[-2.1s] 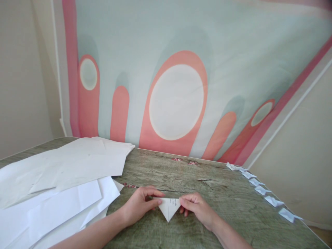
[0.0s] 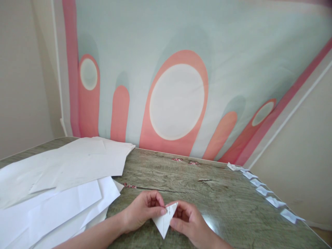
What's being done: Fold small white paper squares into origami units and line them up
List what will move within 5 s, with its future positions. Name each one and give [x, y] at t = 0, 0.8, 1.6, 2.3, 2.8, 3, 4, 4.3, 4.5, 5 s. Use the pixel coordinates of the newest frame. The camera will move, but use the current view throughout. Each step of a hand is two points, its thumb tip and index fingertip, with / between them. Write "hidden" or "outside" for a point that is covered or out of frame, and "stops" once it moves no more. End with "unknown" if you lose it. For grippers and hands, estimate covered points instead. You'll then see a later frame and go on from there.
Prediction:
small folded white origami paper: [165, 221] [165, 217] [168, 207] [169, 208] [169, 208] [168, 211] stops
left hand: [167, 212]/[163, 210] [167, 232]/[168, 212] [166, 231]/[168, 196] [166, 234]/[171, 196] [166, 234]/[171, 196] [164, 234]/[170, 196] [164, 211]/[166, 198] [164, 206]/[162, 211] [164, 204]/[160, 211] [164, 203]/[160, 207]
right hand: [172, 225]/[167, 211] [172, 220]/[171, 212] [173, 217]/[171, 205] [174, 212]/[172, 210] [174, 212]/[171, 210] [173, 210]/[171, 209] [172, 206]/[174, 212] [172, 208]/[173, 213] [173, 207]/[173, 215] [173, 205]/[176, 212]

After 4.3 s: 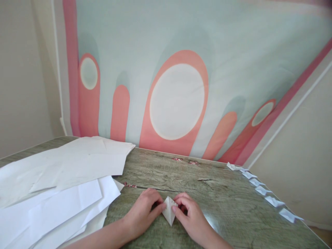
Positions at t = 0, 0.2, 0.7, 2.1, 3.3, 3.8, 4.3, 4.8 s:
small folded white origami paper: [169, 210] [168, 212] [167, 210] [170, 212] [166, 203] [164, 223] [165, 218] [169, 222]
left hand: [164, 205]/[162, 210] [164, 204]/[160, 210] [164, 202]/[161, 206] [166, 234]/[177, 209] [161, 215]/[166, 192] [164, 214]/[169, 219] [159, 209]/[166, 211] [164, 213]/[166, 219]
right hand: [172, 207]/[173, 212] [173, 207]/[173, 215] [173, 205]/[176, 212] [177, 208]/[177, 206] [177, 211]/[177, 215] [172, 224]/[165, 220] [174, 225]/[167, 223] [173, 219]/[167, 215]

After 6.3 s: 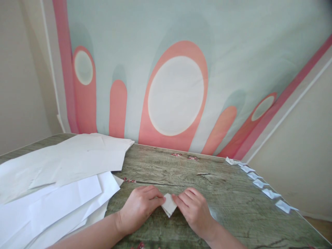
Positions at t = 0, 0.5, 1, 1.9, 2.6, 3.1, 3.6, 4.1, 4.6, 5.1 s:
left hand: [163, 203]/[165, 205] [164, 205]/[168, 205] [162, 212]/[169, 204] [163, 221]/[171, 207] [162, 219]/[170, 207] [160, 220]/[166, 204] [158, 226]/[165, 204] [161, 226]/[165, 204] [158, 227]/[165, 204] [157, 219]/[163, 207]
right hand: [176, 201]/[174, 201] [173, 204]/[172, 204] [172, 201]/[168, 198] [171, 198]/[168, 195] [181, 201]/[172, 196] [183, 208]/[170, 196] [186, 214]/[175, 200] [203, 221]/[178, 198] [197, 229]/[177, 206] [197, 222]/[176, 206]

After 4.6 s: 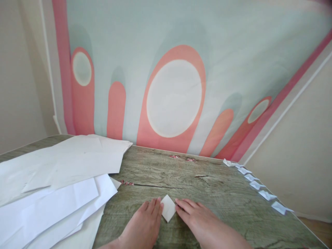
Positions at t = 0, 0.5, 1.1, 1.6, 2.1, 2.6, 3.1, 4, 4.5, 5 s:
left hand: [156, 231]/[163, 207] [155, 222]/[160, 210] [147, 217]/[158, 212] unknown
right hand: [194, 232]/[175, 209] [195, 225]/[174, 209] [168, 220]/[166, 209] [171, 213]/[167, 206] [173, 208]/[171, 213] [174, 203]/[174, 211] [174, 201]/[174, 205] [173, 200]/[173, 205] [173, 200]/[173, 205] [173, 208]/[165, 203]

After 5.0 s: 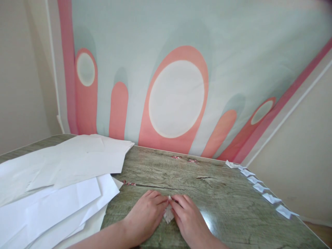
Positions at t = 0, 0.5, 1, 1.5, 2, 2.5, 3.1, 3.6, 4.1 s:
left hand: [165, 212]/[171, 211] [165, 209]/[172, 208] [164, 215]/[167, 209] [162, 219]/[166, 207] [159, 223]/[157, 213] [169, 224]/[170, 207] [171, 226]/[169, 208] [170, 226]/[170, 208] [164, 220]/[169, 211]
right hand: [175, 209]/[167, 204] [172, 215]/[166, 208] [171, 216]/[167, 211] [171, 216]/[168, 210] [172, 216]/[168, 210] [173, 214]/[169, 207] [182, 214]/[177, 211] [185, 212]/[180, 214] [176, 204]/[179, 209]

